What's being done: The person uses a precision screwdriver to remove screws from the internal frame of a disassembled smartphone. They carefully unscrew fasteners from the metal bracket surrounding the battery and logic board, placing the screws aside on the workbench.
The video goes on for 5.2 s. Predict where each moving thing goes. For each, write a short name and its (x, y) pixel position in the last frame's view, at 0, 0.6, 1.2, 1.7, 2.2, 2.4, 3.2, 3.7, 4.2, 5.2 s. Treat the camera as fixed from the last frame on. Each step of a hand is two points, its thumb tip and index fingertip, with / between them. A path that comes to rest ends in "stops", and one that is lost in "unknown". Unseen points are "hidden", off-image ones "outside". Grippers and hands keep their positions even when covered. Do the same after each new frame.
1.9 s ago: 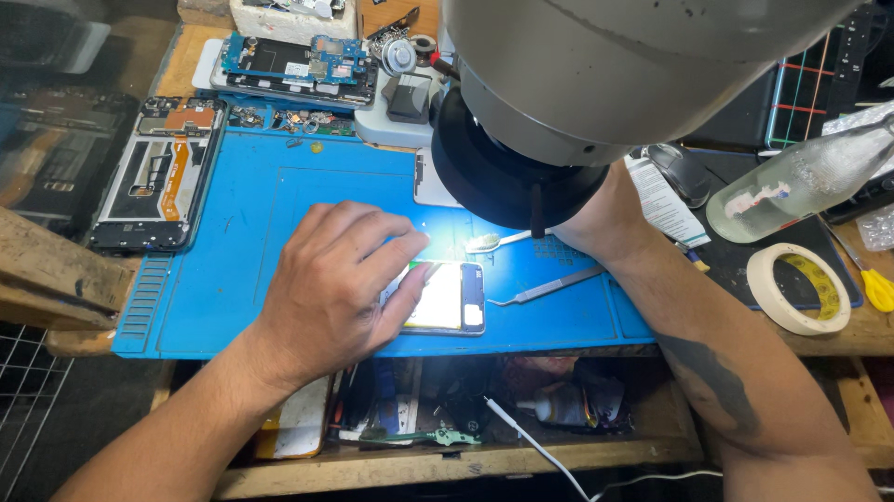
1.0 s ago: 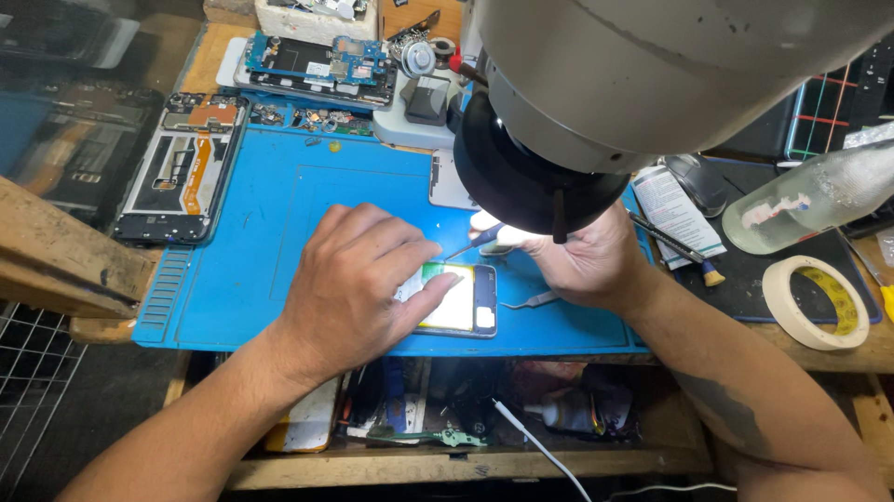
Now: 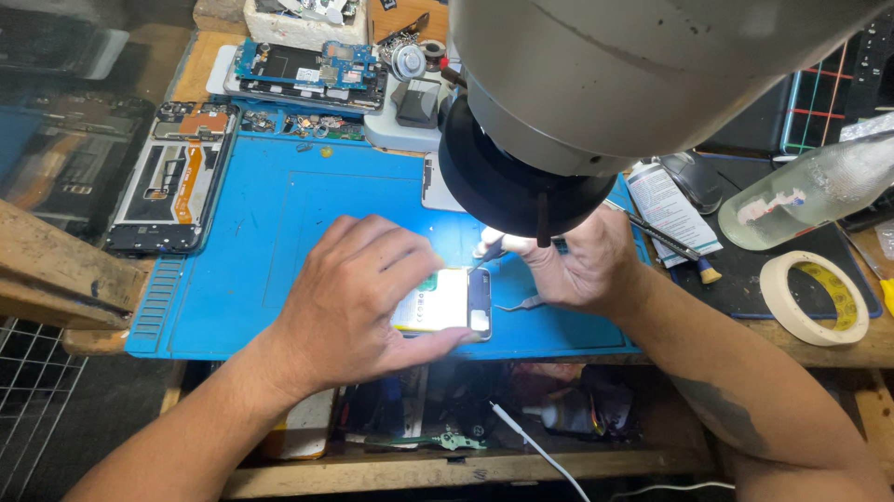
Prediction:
left hand: (465, 342)/(437, 276) (456, 352)/(437, 295) (455, 351)/(441, 290) (454, 349)/(435, 294) (451, 348)/(432, 295) (455, 348)/(436, 294) (455, 350)/(465, 280) (457, 337)/(436, 282) (446, 293)/(427, 255) (436, 285)/(420, 287)
right hand: (503, 232)/(501, 222) (502, 232)/(494, 227) (480, 264)/(494, 234) (475, 246)/(480, 213) (490, 239)/(479, 237) (497, 246)/(481, 226) (534, 183)/(570, 118) (526, 194)/(541, 165) (528, 192)/(550, 147) (490, 261)/(514, 241)

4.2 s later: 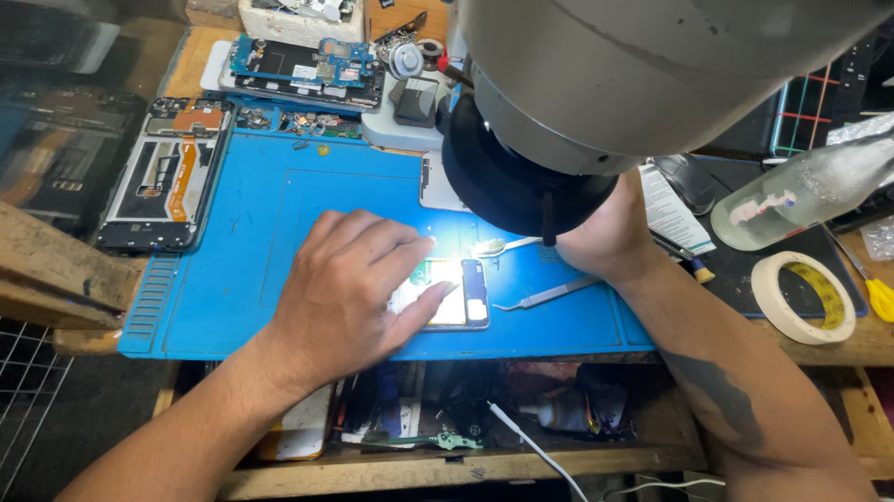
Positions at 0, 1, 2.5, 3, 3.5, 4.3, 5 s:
left hand: (445, 291)/(427, 252) (436, 282)/(420, 284) (453, 347)/(439, 289) (450, 345)/(436, 290) (451, 344)/(438, 290) (451, 336)/(433, 287) (448, 320)/(426, 282)
right hand: (527, 190)/(549, 145) (490, 258)/(514, 238) (507, 249)/(487, 223) (514, 255)/(500, 218) (497, 269)/(505, 235) (535, 180)/(551, 138) (528, 195)/(540, 179)

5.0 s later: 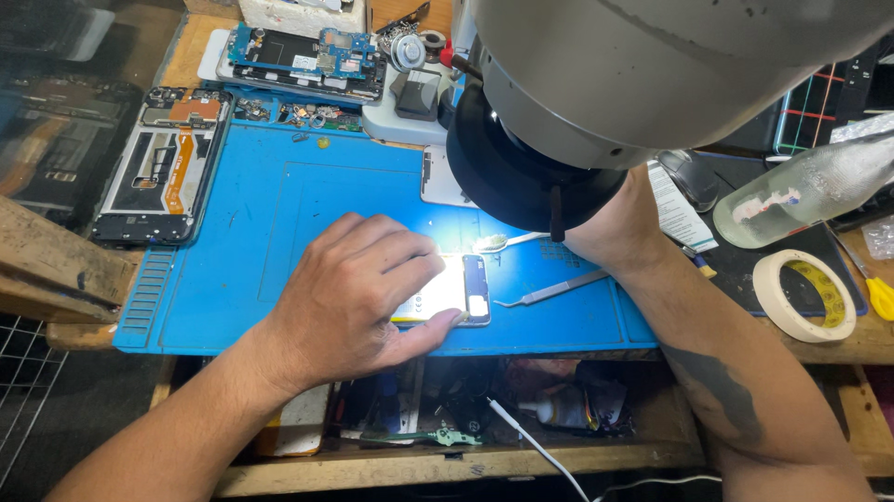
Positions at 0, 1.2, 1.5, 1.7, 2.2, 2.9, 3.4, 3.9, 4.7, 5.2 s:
dark-handled precision screwdriver: hidden hidden (479, 219) (484, 225) (492, 246) (481, 263) (478, 265) (480, 267) (513, 272) (504, 272)
left hand: (453, 316)/(432, 277) (418, 250)/(407, 225) (420, 254)/(410, 228) (419, 249)/(413, 238) (414, 255)/(408, 256) (421, 259)/(406, 262) (425, 268)/(410, 269) (426, 270)/(411, 269) (456, 346)/(442, 273) (450, 347)/(437, 282)
right hand: (533, 191)/(546, 175) (517, 203)/(519, 183) (507, 219)/(486, 195) (502, 224)/(483, 205) (497, 253)/(570, 187) (489, 265)/(502, 259) (488, 271)/(497, 248) (482, 269)/(495, 250) (528, 261)/(511, 238) (510, 263)/(487, 237)

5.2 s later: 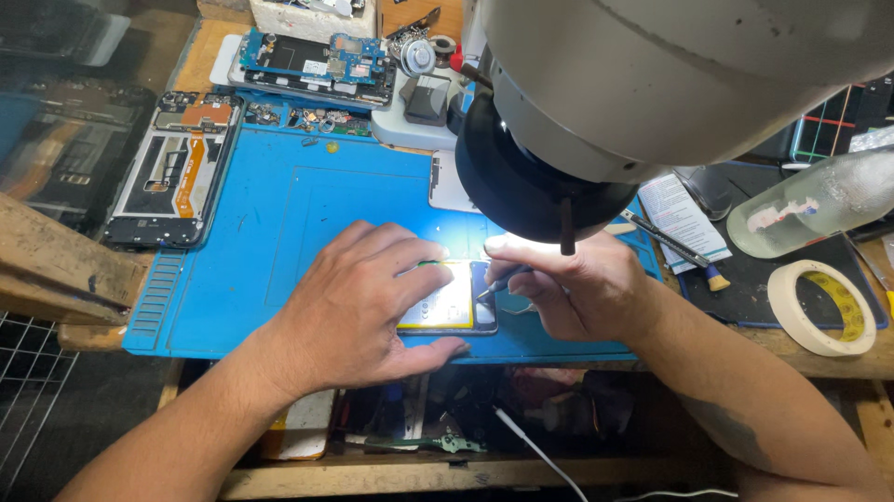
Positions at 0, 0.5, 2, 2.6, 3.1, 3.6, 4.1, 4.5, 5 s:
left hand: (454, 351)/(442, 286) (454, 352)/(443, 284) (453, 341)/(444, 285) (440, 311)/(421, 273) (474, 179)/(455, 176) (473, 171)/(444, 169) (454, 177)/(428, 178) (448, 218)/(433, 199) (450, 247)/(451, 212)
right hand: (515, 268)/(492, 242) (511, 277)/(485, 235) (492, 272)/(495, 251) (579, 128)/(568, 110) (577, 134)/(574, 116) (584, 132)/(573, 127) (530, 171)/(571, 109) (521, 187)/(565, 121) (525, 198)/(560, 139)

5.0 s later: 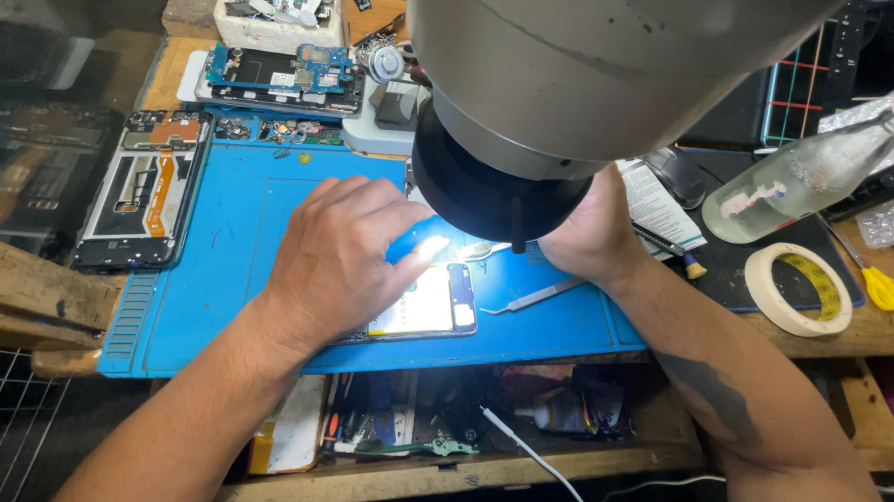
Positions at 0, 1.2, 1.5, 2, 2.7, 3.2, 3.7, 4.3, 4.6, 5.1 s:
dark-handled precision screwdriver: hidden (469, 232) (474, 242) (500, 273) (494, 266) (495, 268) (490, 267) (493, 265) hidden hidden
left hand: (424, 254)/(423, 219) (428, 255)/(411, 252) (430, 257)/(409, 256) (452, 344)/(429, 284) (449, 343)/(428, 280) (448, 343)/(428, 281) (444, 343)/(422, 283) (447, 343)/(425, 283) (449, 376)/(459, 311) (456, 378)/(446, 334)
right hand: (496, 201)/(525, 141) (500, 222)/(498, 207) (480, 245)/(531, 210) (509, 254)/(515, 265) (474, 309)/(471, 246) (474, 278)/(476, 263) (489, 275)/(475, 271) (499, 274)/(482, 270) (529, 174)/(540, 126) (501, 201)/(522, 146)

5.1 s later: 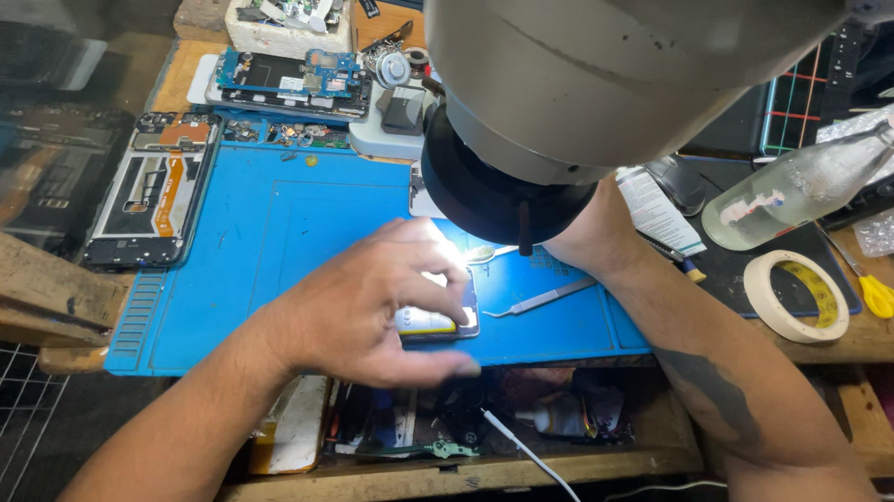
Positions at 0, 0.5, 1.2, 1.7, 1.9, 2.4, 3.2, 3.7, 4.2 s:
dark-handled precision screwdriver: hidden hidden (475, 231) (481, 237) (481, 238) (480, 244) (504, 286) (505, 296) (502, 298)
left hand: (464, 377)/(455, 333) (434, 257)/(433, 226) (429, 256)/(423, 245) (431, 264)/(415, 255) (431, 268)/(415, 257) (436, 269)/(415, 263) (448, 355)/(438, 275) (444, 341)/(439, 279) (444, 340)/(439, 279)
right hand: (508, 205)/(530, 152) (520, 211)/(514, 190) (536, 213)/(529, 207) (538, 221)/(536, 222) (532, 222)/(532, 222) (496, 250)/(514, 221) (512, 279)/(498, 252) (504, 288)/(482, 272) (500, 295)/(484, 274)

